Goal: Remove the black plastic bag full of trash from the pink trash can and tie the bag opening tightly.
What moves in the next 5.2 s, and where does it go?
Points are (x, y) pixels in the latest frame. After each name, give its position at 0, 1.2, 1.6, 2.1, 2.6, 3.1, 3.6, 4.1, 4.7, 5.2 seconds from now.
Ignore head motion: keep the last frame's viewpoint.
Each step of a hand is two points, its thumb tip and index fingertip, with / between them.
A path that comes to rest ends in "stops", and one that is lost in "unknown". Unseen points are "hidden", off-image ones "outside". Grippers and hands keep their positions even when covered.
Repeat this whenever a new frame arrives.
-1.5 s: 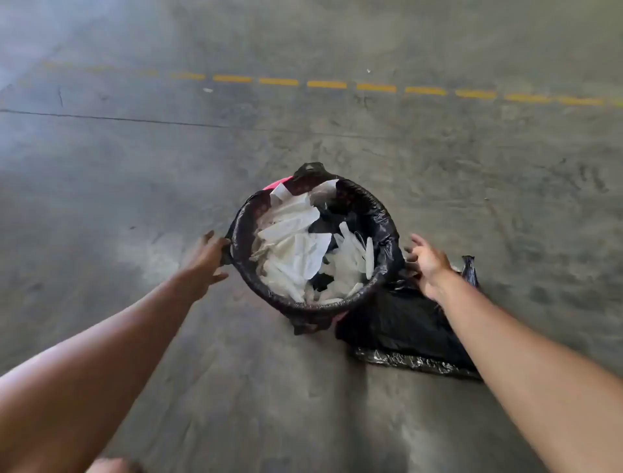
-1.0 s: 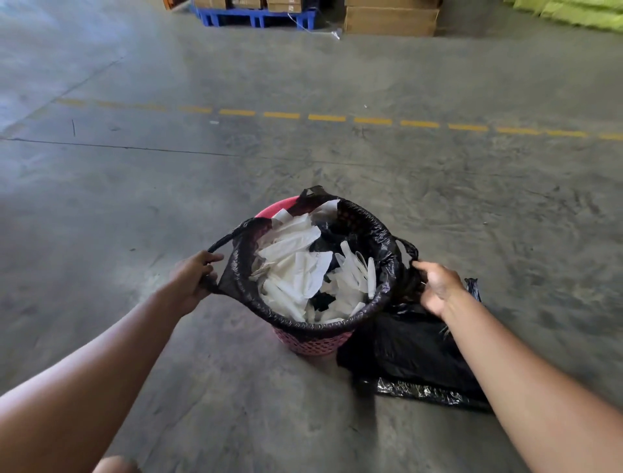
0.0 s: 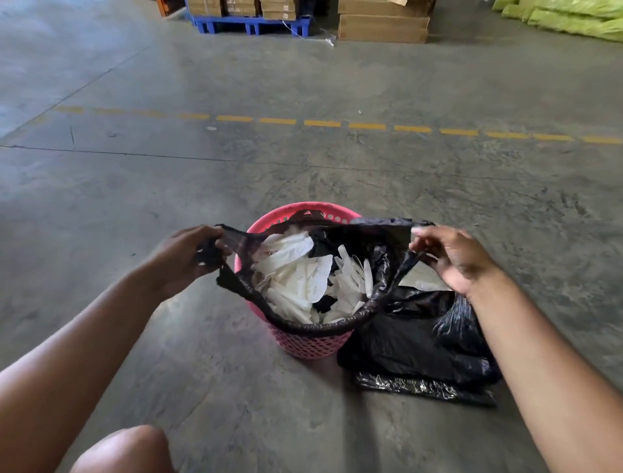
black trash bag filled with white scraps: (316, 275) (314, 272) (316, 273) (307, 300) (310, 287) (294, 284) (312, 286) (311, 283) (311, 287) (312, 290)
left hand: (221, 232)/(223, 236) (207, 214)/(214, 227) (289, 212)/(291, 207) (325, 254)/(325, 235) (297, 202)/(319, 220) (290, 198)/(302, 223) (300, 253)/(297, 250) (285, 237)/(286, 248) (281, 249)/(270, 272) (283, 246)/(294, 263)
right hand: (411, 232)/(420, 232) (431, 213)/(426, 239) (360, 189)/(359, 204) (278, 235)/(284, 236) (311, 221)/(303, 213) (303, 256)/(303, 256) (310, 225)/(283, 212) (331, 228)/(320, 225) (345, 251)/(337, 244) (324, 231)/(319, 226)

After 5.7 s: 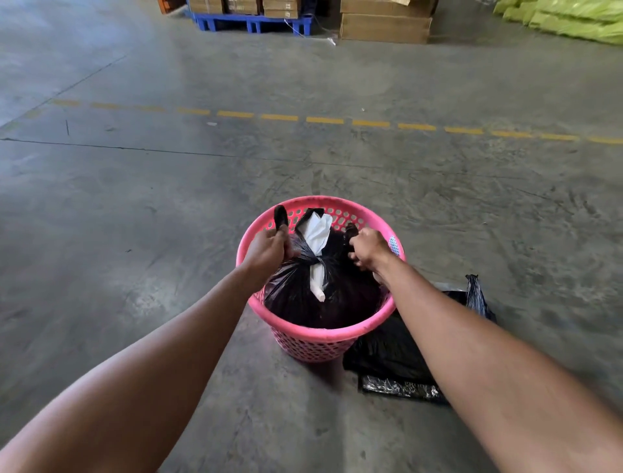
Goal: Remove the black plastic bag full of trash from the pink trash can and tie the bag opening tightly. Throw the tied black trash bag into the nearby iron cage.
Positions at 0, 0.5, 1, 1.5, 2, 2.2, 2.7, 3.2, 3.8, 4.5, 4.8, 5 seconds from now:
black trash bag filled with white scraps: (321, 281) (327, 287) (324, 282) (308, 287) (303, 286) (304, 287) (309, 284) (318, 287) (322, 273) (300, 173) (224, 112) (108, 112)
left hand: (284, 225)/(292, 249) (351, 240)/(338, 247) (318, 231)/(327, 241) (314, 228)/(321, 233) (303, 240)/(312, 238) (310, 229)/(323, 229) (301, 244)/(303, 240) (311, 262)/(314, 236) (316, 220)/(313, 212) (259, 27)/(248, 31) outside outside
right hand: (354, 245)/(351, 244) (342, 213)/(336, 212) (351, 235)/(348, 228) (318, 266)/(316, 266) (310, 249)/(311, 253) (311, 247)/(311, 248) (320, 242)/(321, 242) (339, 247)/(342, 233) (401, 273)/(402, 268) (399, 269)/(405, 263) (362, 250)/(385, 237) (241, 159)/(257, 142)

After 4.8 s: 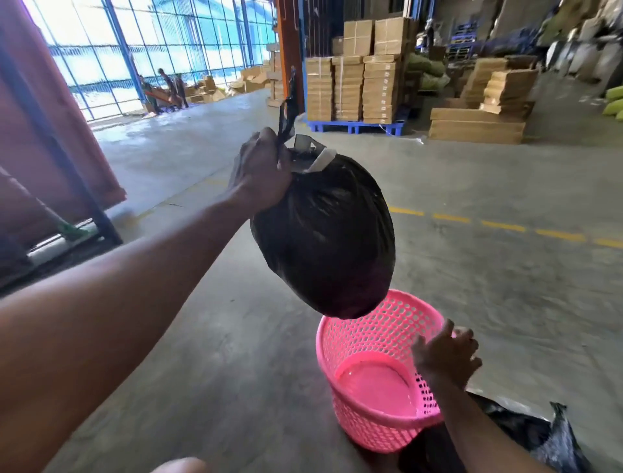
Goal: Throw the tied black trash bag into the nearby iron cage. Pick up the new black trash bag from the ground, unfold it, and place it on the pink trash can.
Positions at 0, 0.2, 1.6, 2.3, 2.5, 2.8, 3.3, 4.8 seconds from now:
black trash bag filled with white scraps: (326, 234) (263, 231) (27, 354) (19, 365) (19, 365) (19, 365) (19, 365) hidden
empty black plastic bag: (521, 434) hidden hidden hidden hidden hidden hidden (517, 464)
left hand: (283, 144)/(274, 147) (213, 142)/(206, 144) (0, 345)/outside outside outside outside (193, 269)/(196, 268) (508, 445)/(509, 416)
right hand: (418, 344)/(441, 336) (333, 268)/(344, 254) (33, 325)/(33, 303) (27, 341)/(30, 326) (22, 338)/(26, 324) (29, 313)/(29, 310) (193, 255)/(196, 257) outside

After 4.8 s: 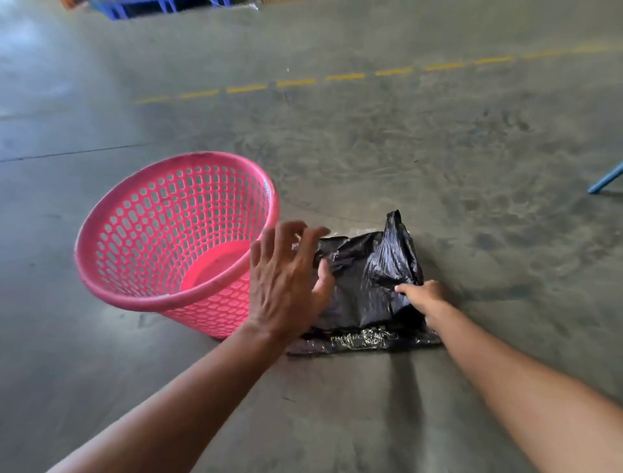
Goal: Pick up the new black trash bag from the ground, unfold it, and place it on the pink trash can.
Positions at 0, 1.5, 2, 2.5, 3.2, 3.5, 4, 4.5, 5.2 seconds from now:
empty black plastic bag: (365, 281) (164, 67) (154, 183) (98, 171) (178, 244) (188, 224) (201, 230) (139, 248) (139, 241)
left hand: (323, 262)/(318, 230) (91, 138)/(101, 118) (39, 154)/(57, 144) (5, 126)/(25, 128) (121, 230)/(116, 239) (148, 256)/(149, 214) (138, 233)/(131, 236) (40, 199)/(44, 184) outside/(29, 219)
right hand: (394, 289)/(410, 292) (276, 46)/(275, 33) (284, 161)/(286, 148) (173, 121)/(165, 124) (168, 231)/(184, 233) (219, 159)/(227, 167) (255, 189)/(261, 203) (119, 207)/(157, 199) (279, 179)/(221, 172)

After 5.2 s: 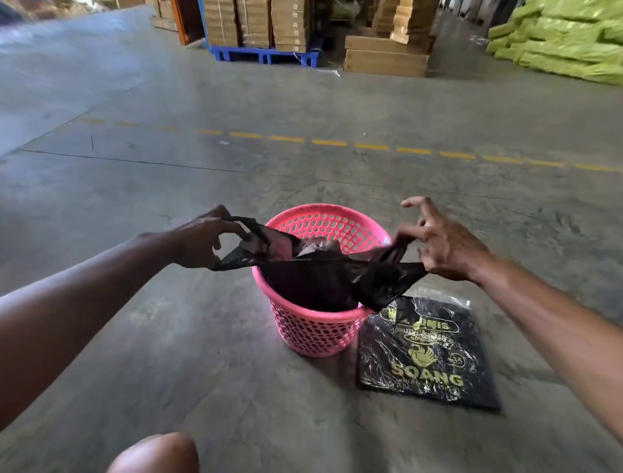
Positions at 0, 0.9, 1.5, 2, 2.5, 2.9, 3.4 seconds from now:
empty black plastic bag: (321, 273) (324, 287) (323, 281) (325, 283) (322, 271) (325, 272) (326, 267)
left hand: (215, 261)/(247, 240) (246, 300)/(246, 250) (249, 240)/(236, 243) (280, 240)/(277, 236) (287, 205)/(275, 215) (282, 223)/(284, 233) (276, 252)/(269, 244)
right hand: (427, 253)/(391, 240) (411, 310)/(422, 293) (405, 255)/(407, 263) (374, 257)/(377, 250) (362, 215)/(368, 219) (365, 228)/(362, 233) (378, 255)/(388, 245)

